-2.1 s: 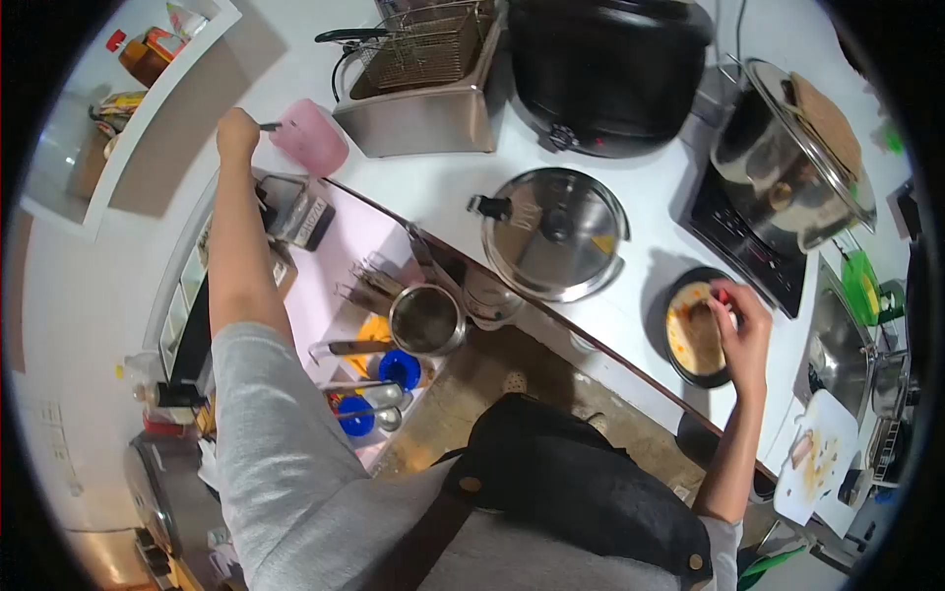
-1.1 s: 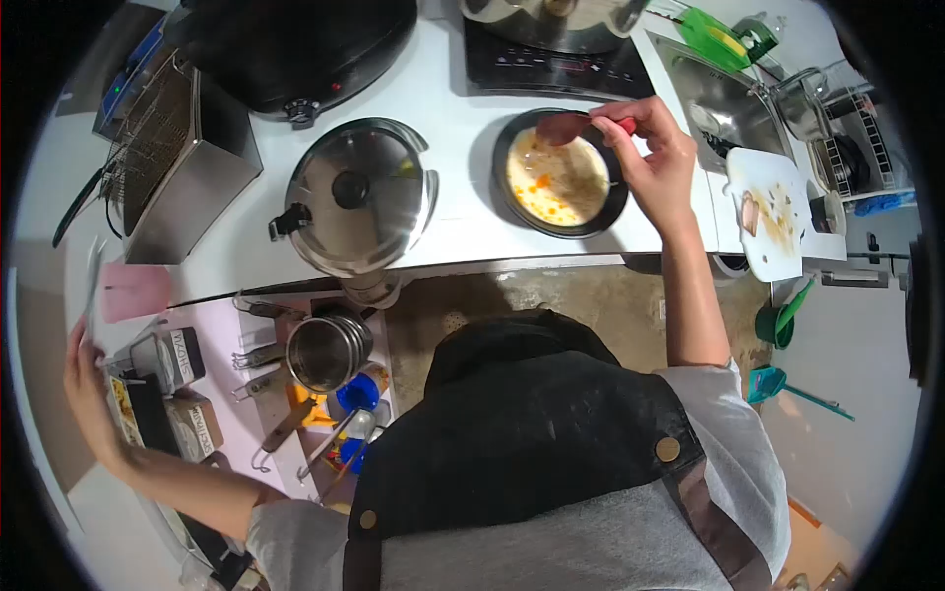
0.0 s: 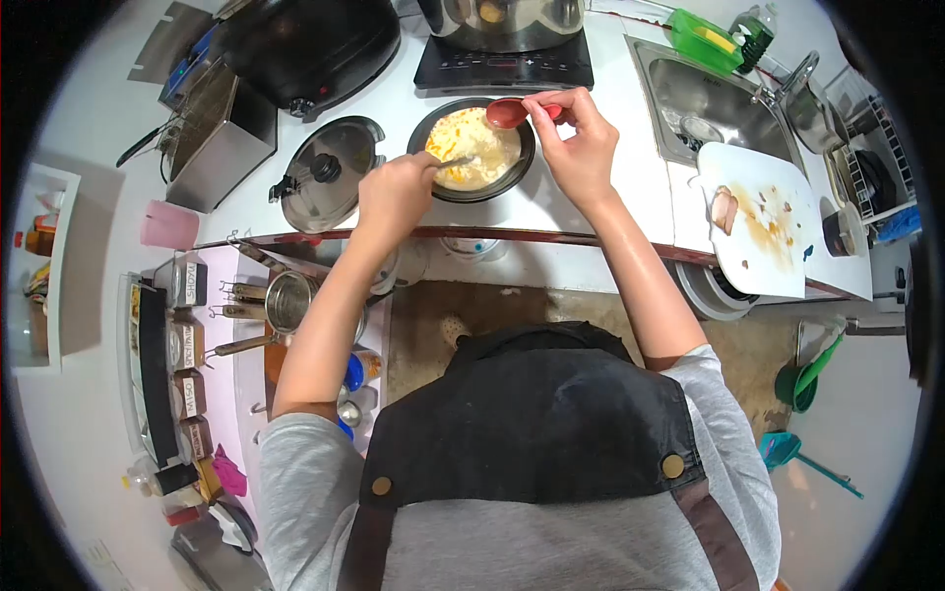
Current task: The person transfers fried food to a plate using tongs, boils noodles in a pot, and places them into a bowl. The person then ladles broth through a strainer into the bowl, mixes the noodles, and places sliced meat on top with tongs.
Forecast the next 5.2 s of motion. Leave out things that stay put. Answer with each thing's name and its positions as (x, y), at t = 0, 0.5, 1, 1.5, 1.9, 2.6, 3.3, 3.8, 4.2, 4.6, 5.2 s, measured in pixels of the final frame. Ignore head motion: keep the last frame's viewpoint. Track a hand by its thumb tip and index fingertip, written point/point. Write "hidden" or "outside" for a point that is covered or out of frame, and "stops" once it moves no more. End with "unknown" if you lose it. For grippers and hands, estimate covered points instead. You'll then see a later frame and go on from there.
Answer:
metal tongs: (446, 164) (396, 69) (433, 84) (421, 159) (427, 162) (428, 85) (447, 153) (411, 119) (439, 167) (425, 120) (416, 104)
red soup spoon: (520, 111) (518, 127) (513, 141) (513, 137) (502, 138) (525, 48) (506, 149) (510, 145) (509, 148) (503, 97) (493, 89)
cooked noodles: (480, 152) (452, 101) (476, 111) (461, 157) (471, 159) (467, 108) (468, 168) (458, 162) (466, 161) (464, 146) (458, 137)
left hand: (433, 168)/(434, 164) (362, 73)/(363, 64) (399, 87)/(405, 82) (405, 166)/(407, 158) (406, 163)/(405, 163) (389, 93)/(389, 85) (427, 147)/(420, 148) (406, 100)/(392, 112) (422, 168)/(422, 164) (400, 126)/(408, 118) (388, 111)/(399, 101)
right hand: (528, 102)/(540, 103) (517, 94)/(537, 106) (516, 98)/(532, 115) (518, 105)/(536, 116) (503, 125)/(521, 131) (508, 32)/(525, 43) (508, 145)/(525, 155) (511, 138)/(526, 146) (510, 133)/(525, 141) (519, 64)/(540, 75) (500, 52)/(523, 62)

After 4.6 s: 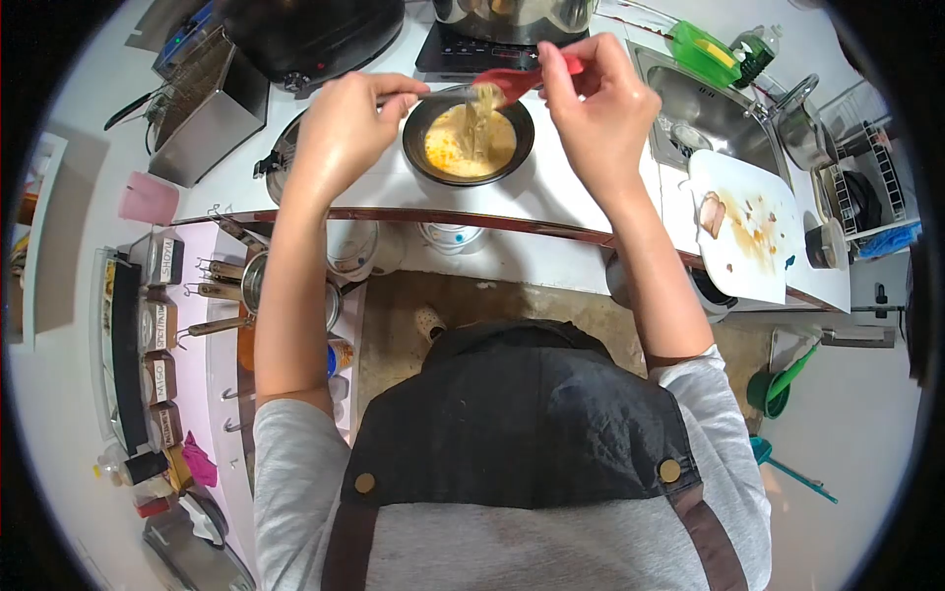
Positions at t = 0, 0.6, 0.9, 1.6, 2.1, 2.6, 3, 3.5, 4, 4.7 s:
metal tongs: (434, 96) (427, 79) (449, 114) (427, 141) (426, 114) (426, 109) (442, 126) (428, 114) (423, 179) (686, 184)
red soup spoon: (523, 78) (515, 70) (505, 111) (513, 126) (521, 97) (521, 95) (507, 124) (532, 134) (684, 90) (674, 124)
cooked noodles: (478, 121) (471, 113) (467, 139) (470, 142) (481, 123) (479, 125) (467, 144) stops
left hand: (409, 99)/(416, 92) (399, 83)/(409, 75) (426, 104)/(428, 104) (403, 133)/(393, 137) (408, 118)/(415, 112) (402, 113)/(408, 107) (426, 117)/(419, 117) (399, 120)/(392, 123) (411, 216)/(405, 194) (665, 173)/(659, 175)
right hand: (543, 49)/(562, 61) (527, 34)/(548, 47) (501, 93)/(521, 97) (514, 111)/(531, 114) (536, 70)/(551, 81) (528, 61)/(548, 69) (510, 109)/(526, 117) (552, 146)/(558, 145) (717, 100)/(720, 110) (768, 222)/(772, 220)

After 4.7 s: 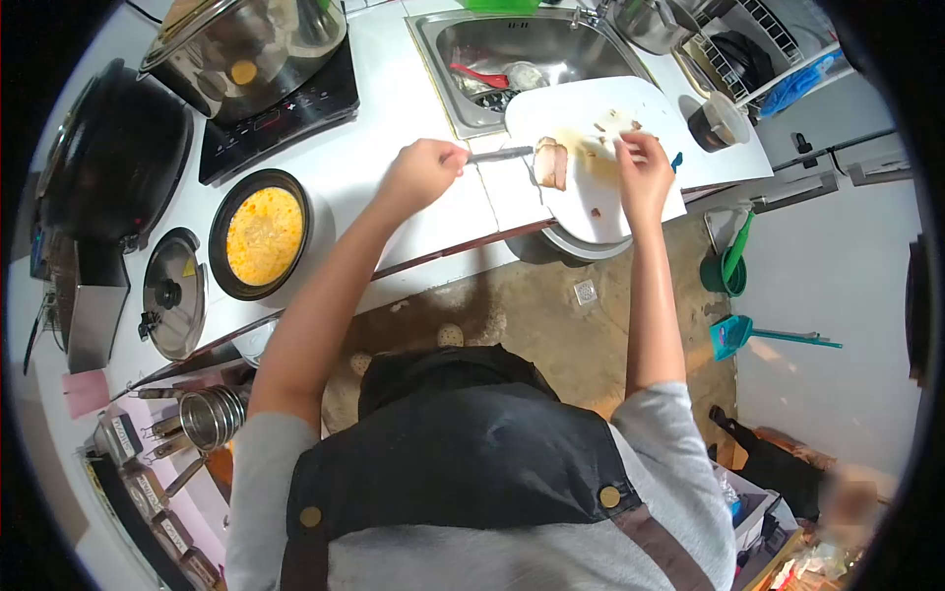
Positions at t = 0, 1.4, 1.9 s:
metal tongs: (495, 155) (470, 115) (221, 252)
sliced meat: (551, 163) (510, 125) (245, 248)
left hand: (460, 159)/(461, 161) (430, 114)/(441, 107) (196, 268)/(205, 260)
right hand: (619, 144)/(624, 138) (545, 118)/(549, 115) (263, 222)/(265, 217)

